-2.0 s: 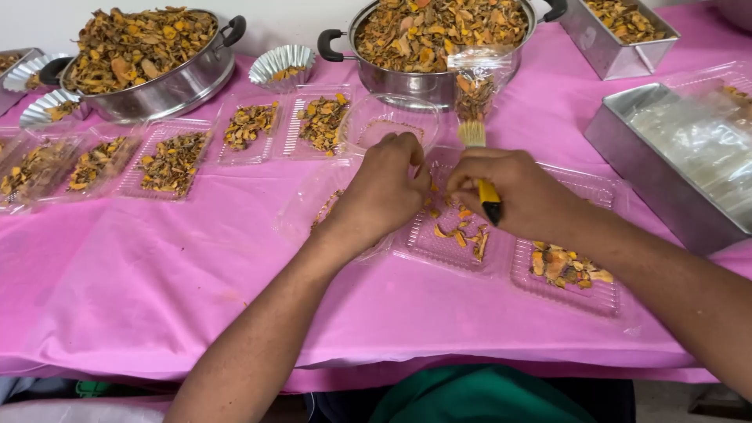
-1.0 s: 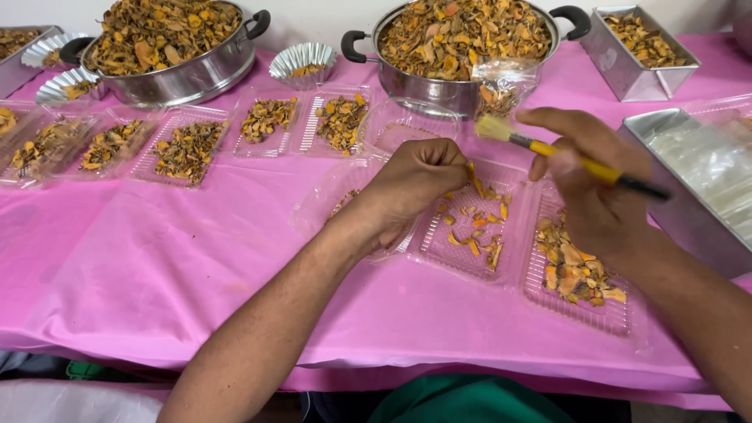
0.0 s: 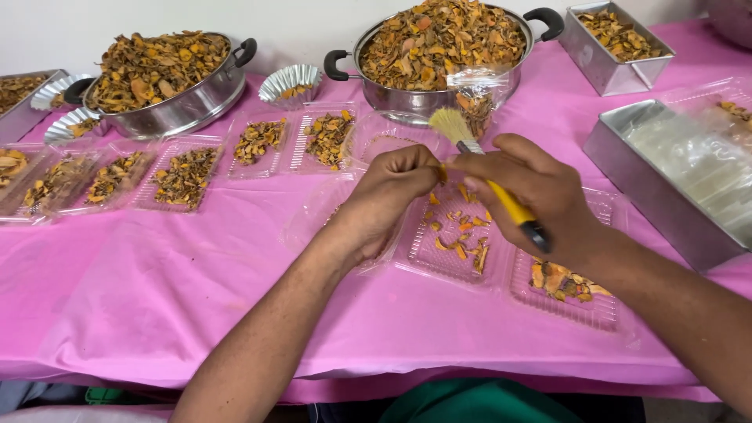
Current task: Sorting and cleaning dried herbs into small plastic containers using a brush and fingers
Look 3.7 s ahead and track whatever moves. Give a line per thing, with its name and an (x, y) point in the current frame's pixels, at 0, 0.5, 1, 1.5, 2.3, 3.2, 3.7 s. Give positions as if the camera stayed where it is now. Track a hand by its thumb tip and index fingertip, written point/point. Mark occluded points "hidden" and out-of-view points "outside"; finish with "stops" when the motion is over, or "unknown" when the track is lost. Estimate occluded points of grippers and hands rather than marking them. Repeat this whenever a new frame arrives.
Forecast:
yellow-handled brush: (490, 182) (508, 164) (500, 189) (516, 167) (524, 163) (514, 185) (544, 201)
dried orange herb piece: (442, 173) (461, 179) (459, 184) (461, 181) (463, 177) (453, 169) (435, 158)
left hand: (437, 178)/(421, 185) (455, 179)/(456, 190) (455, 188)/(442, 192) (420, 176)/(415, 178) (454, 187)/(457, 196) (457, 178)/(455, 183) (440, 185)/(424, 180)
right hand: (473, 182)/(459, 161) (469, 170)/(467, 169) (466, 177)/(466, 174) (486, 161)/(462, 166) (481, 180)/(482, 172) (492, 184)/(464, 177) (504, 197)/(477, 179)

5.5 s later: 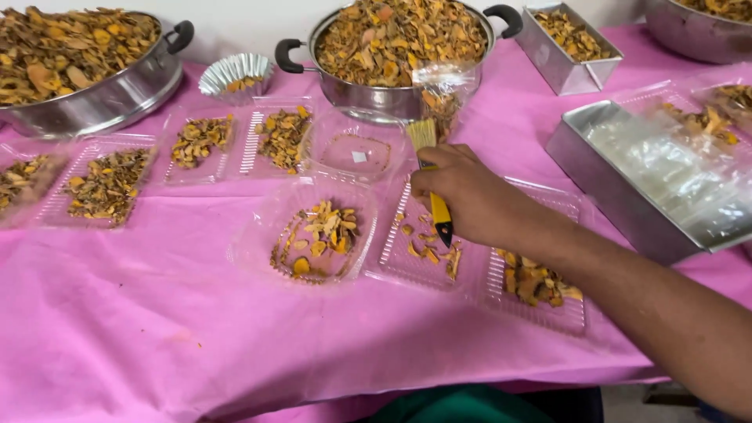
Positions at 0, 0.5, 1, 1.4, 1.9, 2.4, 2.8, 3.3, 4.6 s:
yellow-handled brush: (432, 188) (441, 185) (444, 191) (470, 192) (452, 229) (536, 153) (494, 200) (500, 209) (466, 184)
dried orange herb piece: hidden hidden hidden (433, 172) (417, 188) (402, 183) (405, 178) (407, 181) (434, 191)
left hand: (129, 62)/(117, 29) (73, 335)/(48, 309) (355, 172)/(361, 151) (430, 160)/(427, 176) (416, 195)/(424, 193) (401, 190)/(400, 194) (401, 178)/(389, 192) (407, 184)/(412, 186) (421, 190)/(424, 192)
right hand: (420, 209)/(425, 207) (422, 207)/(429, 203) (464, 193)/(428, 195) (468, 172)/(448, 182) (453, 199)/(433, 215) (494, 143)/(482, 136) (468, 184)/(458, 186) (476, 189)/(455, 199) (441, 190)/(434, 193)

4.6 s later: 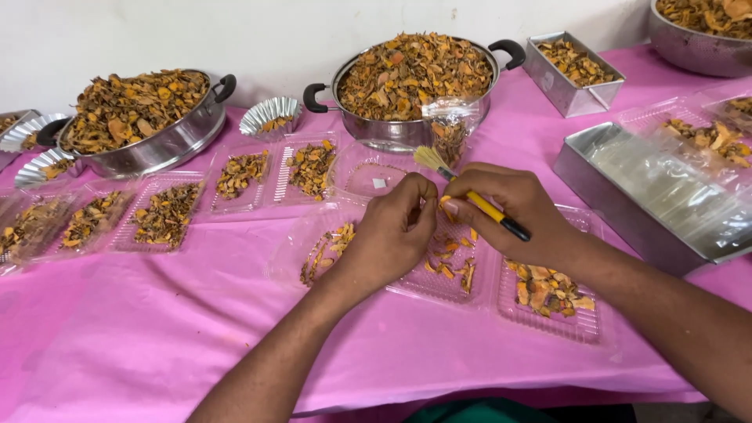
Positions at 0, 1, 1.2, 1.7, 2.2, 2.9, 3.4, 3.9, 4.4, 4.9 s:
yellow-handled brush: (471, 195) (483, 188) (473, 198) (473, 192) (466, 198) (473, 194) (469, 187) (472, 189) (514, 201) (482, 211)
dried orange herb piece: hidden hidden hidden hidden (433, 214) (438, 209) (436, 195) (430, 195) (408, 183) hidden
left hand: (432, 203)/(436, 204) (357, 236)/(345, 226) (359, 232)/(349, 222) (431, 195)/(435, 200) (429, 220)/(437, 224) (432, 215)/(429, 214) (435, 203)/(426, 209) (433, 206)/(430, 208) (415, 198)/(394, 203) (419, 201)/(413, 199)
right hand: (449, 201)/(443, 204) (487, 202)/(469, 201) (475, 222)/(476, 218) (456, 210)/(458, 207) (448, 215)/(437, 211) (449, 211)/(439, 196) (441, 218)/(433, 179) (453, 194)/(437, 173) (484, 194)/(465, 183) (471, 216)/(453, 198)

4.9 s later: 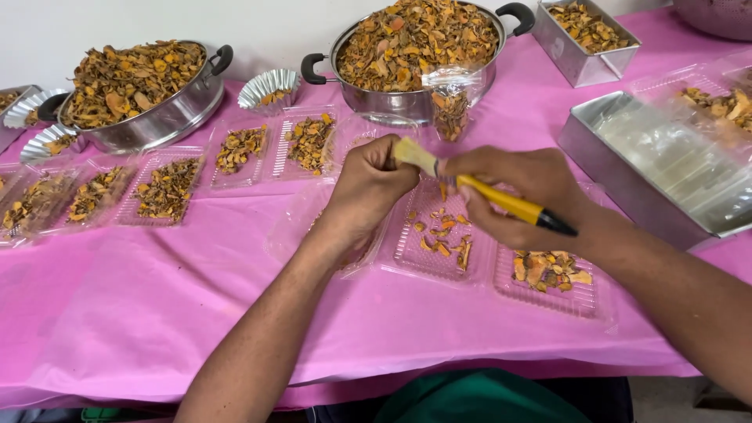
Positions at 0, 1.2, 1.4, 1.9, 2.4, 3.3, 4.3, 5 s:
yellow-handled brush: (482, 188) (486, 159) (481, 159) (497, 172) (471, 165) (476, 151) (488, 173) (477, 141)
dried orange herb piece: hidden (447, 165) (443, 169) (403, 141) hidden hidden hidden hidden
long dried orange herb sliver: (443, 190) (443, 190) (443, 190) (443, 190) (443, 190) (436, 174) (413, 163) (412, 152)
left hand: (419, 178)/(412, 176) (443, 178)/(453, 177) (437, 179)/(441, 185) (415, 161)/(414, 162) (360, 199)/(347, 197) (424, 179)/(433, 182) (417, 167)/(422, 166) (415, 161)/(408, 169)
right hand: (471, 193)/(453, 174) (445, 168)/(442, 156) (459, 159)/(452, 137) (477, 173)/(458, 160) (465, 188)/(442, 178) (440, 175)/(439, 164) (472, 173)/(452, 156) (462, 150)/(440, 144)

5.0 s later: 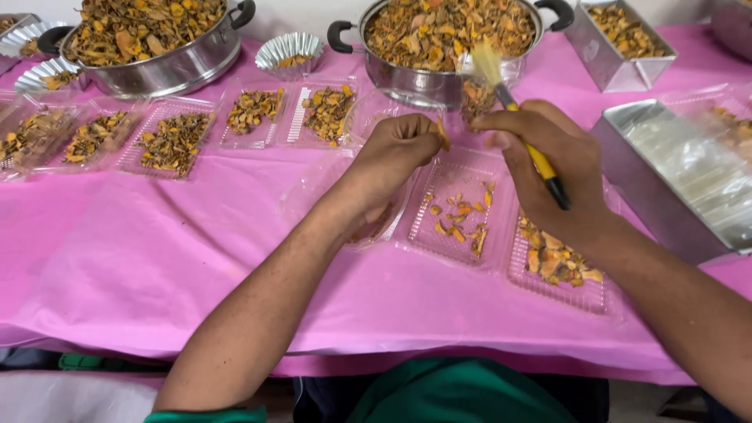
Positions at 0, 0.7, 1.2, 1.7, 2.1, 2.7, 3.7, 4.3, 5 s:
yellow-handled brush: (521, 127) (505, 150) (504, 157) (528, 166) (497, 160) (465, 204) (507, 152) (531, 145) (498, 144)
long dried orange herb sliver: (442, 133) (467, 153) (466, 151) (435, 118) hidden hidden hidden hidden hidden
dried orange herb piece: hidden hidden hidden hidden hidden hidden (462, 171) (442, 148) (454, 156)
left hand: (443, 143)/(437, 150) (454, 159)/(452, 166) (462, 163)/(440, 167) (435, 136)/(420, 143) (373, 154)/(380, 148) (394, 151)/(385, 147) (451, 174)/(448, 184) (435, 153)/(412, 158) (439, 160)/(420, 168)
right hand: (504, 135)/(479, 126) (470, 157)/(468, 154) (474, 153)/(469, 158) (509, 158)/(497, 137) (485, 168)/(457, 161) (464, 246)/(465, 235) (473, 168)/(475, 171) (511, 142)/(495, 134) (472, 163)/(467, 145)

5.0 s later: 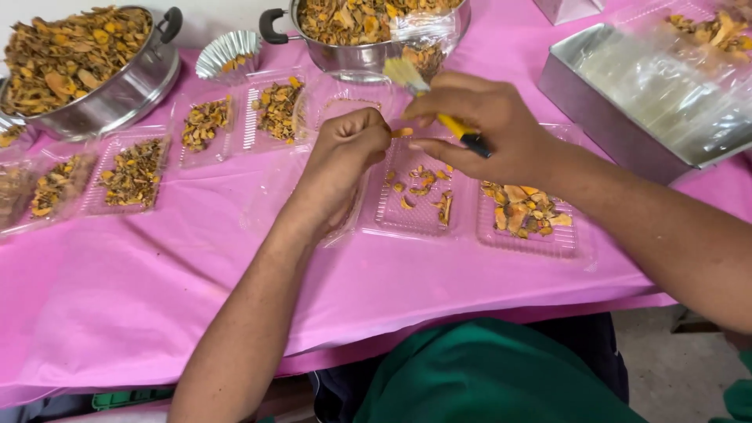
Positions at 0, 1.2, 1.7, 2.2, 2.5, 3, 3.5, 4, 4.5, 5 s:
yellow-handled brush: (438, 112) (463, 118) (410, 154) (413, 155) (440, 116) (438, 121) (458, 148) (477, 135) (429, 139) (449, 131)
dried orange herb piece: hidden hidden hidden hidden (409, 142) (405, 145) (372, 128) (381, 126) (393, 138) (407, 145)
left hand: (388, 140)/(368, 154) (373, 124)/(346, 141) (325, 169)/(311, 172) (362, 109)/(359, 113) (394, 145)/(400, 146) (399, 159)/(388, 160) (377, 135)/(361, 142) (381, 139)/(365, 147) (389, 147)/(374, 156) (397, 144)/(394, 156)
right hand: (416, 138)/(407, 120) (447, 108)/(422, 101) (407, 185)/(391, 174) (403, 184)/(396, 181) (414, 144)/(409, 143) (410, 135)/(405, 138) (437, 134)/(417, 125) (446, 128)/(426, 118) (409, 142)/(402, 132) (411, 140)/(410, 137)

